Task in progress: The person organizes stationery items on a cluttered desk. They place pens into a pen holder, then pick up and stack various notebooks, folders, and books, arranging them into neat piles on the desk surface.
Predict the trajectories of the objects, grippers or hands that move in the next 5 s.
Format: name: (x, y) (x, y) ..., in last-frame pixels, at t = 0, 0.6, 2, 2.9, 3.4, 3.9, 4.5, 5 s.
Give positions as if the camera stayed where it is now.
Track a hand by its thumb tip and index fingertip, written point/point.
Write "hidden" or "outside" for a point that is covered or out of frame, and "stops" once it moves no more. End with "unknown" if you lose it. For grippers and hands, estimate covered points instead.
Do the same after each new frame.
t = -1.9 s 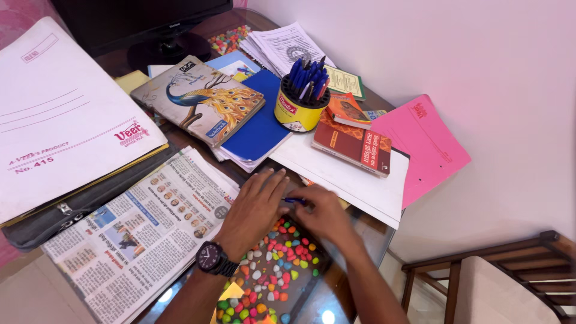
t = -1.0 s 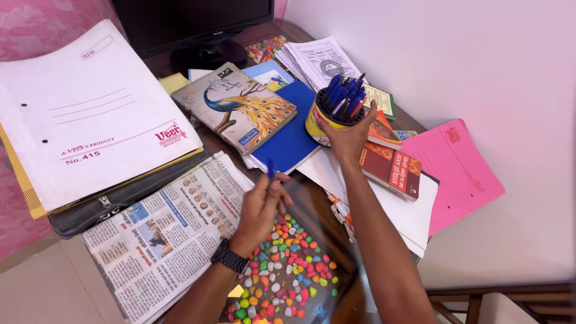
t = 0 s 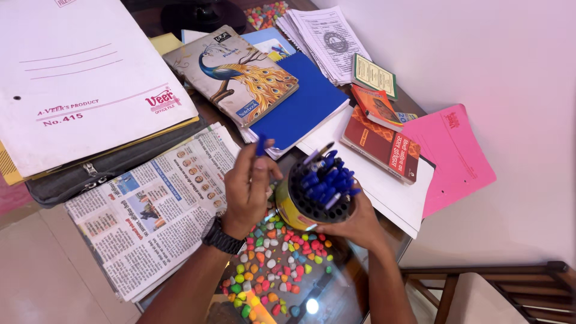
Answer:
blue pen: (260, 148) (288, 152) (282, 143) (314, 170) (311, 169) (309, 170) (287, 207) (281, 208)
yellow pen holder with pens: (314, 194) (316, 201) (317, 201) (320, 202) (321, 204) (323, 204) (311, 232) (312, 233)
left hand: (262, 160)/(269, 144) (279, 162)/(284, 151) (281, 158)/(298, 152) (305, 183)/(324, 165) (304, 179)/(307, 167) (294, 185)/(301, 168) (243, 139)/(256, 140) (250, 142)/(249, 142)
right hand: (317, 230)/(335, 176) (389, 152)/(379, 145) (352, 164)/(347, 157) (349, 166)/(342, 160) (358, 167)/(342, 162) (350, 172)/(329, 168) (326, 200)/(314, 193) (283, 157)/(283, 126)

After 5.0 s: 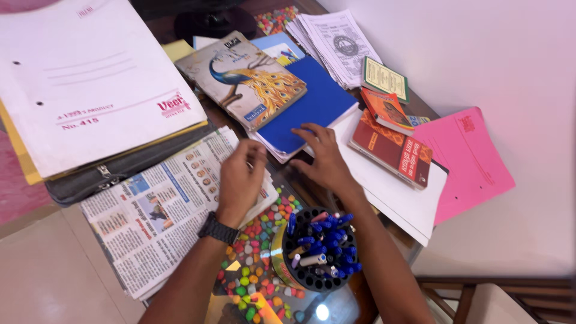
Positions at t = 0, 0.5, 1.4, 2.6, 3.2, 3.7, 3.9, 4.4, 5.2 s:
folded newspaper with orange print: hidden (262, 135) (269, 125) (313, 132) (335, 142) (292, 105) (225, 162) (193, 193) (153, 198)
peacock cover notebook: (242, 79) (242, 79) (247, 68) hidden hidden hidden (244, 81) stops
blue spiral notebook: (306, 108) (316, 92) (320, 90) hidden hidden hidden (317, 114) stops
left hand: (263, 149)/(262, 149) (279, 178)/(283, 172) (264, 146)/(264, 140) (244, 59)/(263, 27) (96, 44)/(110, 17) (132, 178)/(68, 102) (132, 152)/(129, 137) (127, 168)/(137, 161) (260, 180)/(256, 166)
right hand: (294, 163)/(295, 132) (311, 128)/(310, 118) (317, 125)/(320, 112) (345, 161)/(346, 130) (327, 231)/(336, 239) (292, 199)/(293, 189) (249, 211)/(244, 204) (217, 240)/(216, 235) outside

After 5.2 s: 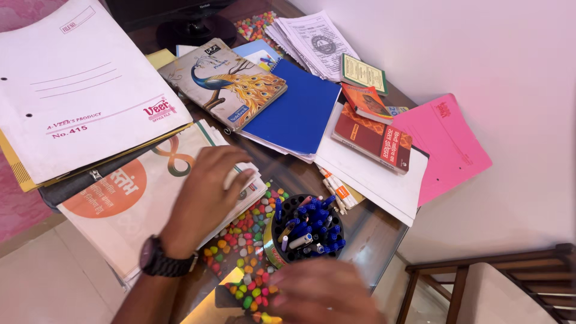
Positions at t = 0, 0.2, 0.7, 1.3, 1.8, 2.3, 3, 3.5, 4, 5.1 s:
blue pen: (278, 210) (278, 210) (278, 209) (267, 218) stops
yellow pen holder with pens: (303, 233) (303, 233) (301, 234) (293, 250) stops
peacock cover notebook: (224, 84) (224, 84) (224, 84) (224, 84) (207, 53) (220, 76) (226, 85) (226, 85) (222, 80) (327, 72)
blue spiral notebook: (292, 110) (292, 110) (292, 110) (292, 110) (277, 65) (283, 95) (287, 119) (297, 121) stops
left hand: (251, 174)/(247, 161) (288, 181)/(290, 164) (271, 225)/(308, 183) (271, 182)/(285, 179) (274, 179)/(287, 177) (272, 178)/(285, 177) (270, 177)/(280, 174) (230, 122)/(232, 117) (225, 108)/(223, 107) (258, 118)/(257, 89)
right hand: (284, 314)/(284, 301) (323, 284)/(349, 224) (290, 281)/(303, 212) (292, 165)/(296, 132) (319, 79)/(320, 69) (304, 134)/(297, 125) (292, 176)/(293, 167) (282, 196)/(280, 173) (288, 192)/(287, 173) (391, 155)/(380, 125)

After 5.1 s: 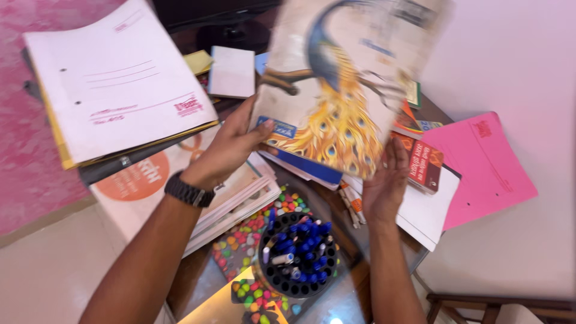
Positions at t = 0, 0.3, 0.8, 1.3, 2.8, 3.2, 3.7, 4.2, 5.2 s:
blue pen: (272, 219) (272, 219) (272, 219) (230, 180) (234, 251) stops
yellow pen holder with pens: (298, 255) (298, 255) (298, 255) (264, 214) (264, 276) stops
peacock cover notebook: (347, 81) (391, 129) (517, 187) (360, 276) (272, 265) stops
blue spiral notebook: (306, 168) (306, 168) (306, 168) (306, 168) (306, 168) (306, 168) (319, 121) (355, 102) (253, 86)
left hand: (274, 121)/(276, 93) (290, 137)/(293, 112) (279, 305)/(269, 205) (274, 266)/(222, 180) (171, 247)/(212, 200) (291, 152)/(282, 125) (275, 151)/(265, 132) (269, 144)/(249, 115) (220, 135)/(212, 119)
right hand: (407, 170)/(399, 139) (395, 180)/(410, 151) (556, 248)/outside (405, 305)/(408, 281) (310, 238)/(323, 186) (296, 193)/(301, 155) (330, 177)/(318, 156) (421, 138)/(431, 121) (352, 126)/(353, 116)

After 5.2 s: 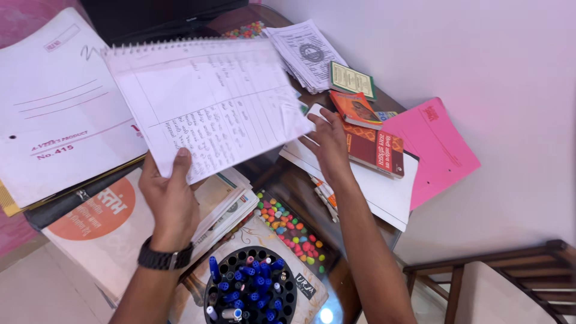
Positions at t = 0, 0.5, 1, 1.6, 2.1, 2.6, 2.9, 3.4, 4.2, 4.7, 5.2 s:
blue spiral notebook: (207, 103) (206, 132) (234, 98) stops
white office file with black inside: (364, 178) (375, 171) (391, 124) (324, 83) (287, 118) (314, 173) (313, 154) (259, 162) (248, 178) (237, 173) (237, 173)
bunch of loose paper sheets: (306, 54) (306, 54) (306, 54) (306, 54) (306, 54) (306, 54) (306, 54) (306, 54) (306, 54) (306, 54) (298, 45)
left hand: (184, 152)/(174, 136) (192, 163)/(179, 150) (238, 162)/(232, 147) (260, 156)/(215, 126) (219, 148)/(191, 113) (232, 135)/(234, 128) (236, 109)/(237, 100) (187, 121)/(185, 90) (272, 184)/(277, 167) (279, 197)/(274, 177) (277, 195)/(273, 176)
right hand: (320, 122)/(319, 111) (331, 149)/(331, 137) (436, 113)/(435, 113) (387, 137)/(394, 124) (395, 146)/(384, 131) (359, 216)/(389, 190) (353, 228)/(371, 210) (248, 261)/(222, 206) (285, 203)/(275, 195) (300, 85)/(313, 69) (328, 70)/(323, 66)

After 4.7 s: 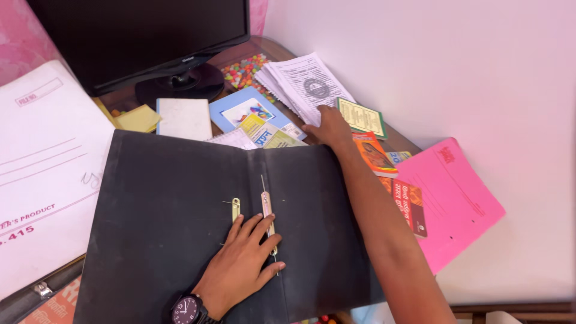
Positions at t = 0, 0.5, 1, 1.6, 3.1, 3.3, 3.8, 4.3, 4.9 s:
bunch of loose paper sheets: (311, 86) (303, 86) (329, 111) (333, 225) (320, 226) (320, 227) (321, 227) (321, 240) (331, 226)
left hand: (284, 265)/(278, 238) (282, 264)/(276, 237) (281, 253)/(275, 234) (273, 246)/(271, 229) (276, 244)/(272, 233) (275, 242)/(271, 231) (273, 242)/(269, 231) stops
right hand: (305, 125)/(318, 108) (333, 109)/(328, 104) (410, 142)/(405, 138) (389, 259)/(388, 247) (348, 214)/(349, 196) (346, 222)/(348, 192) (362, 183)/(350, 190) (356, 191)/(347, 190) (355, 205)/(363, 179)

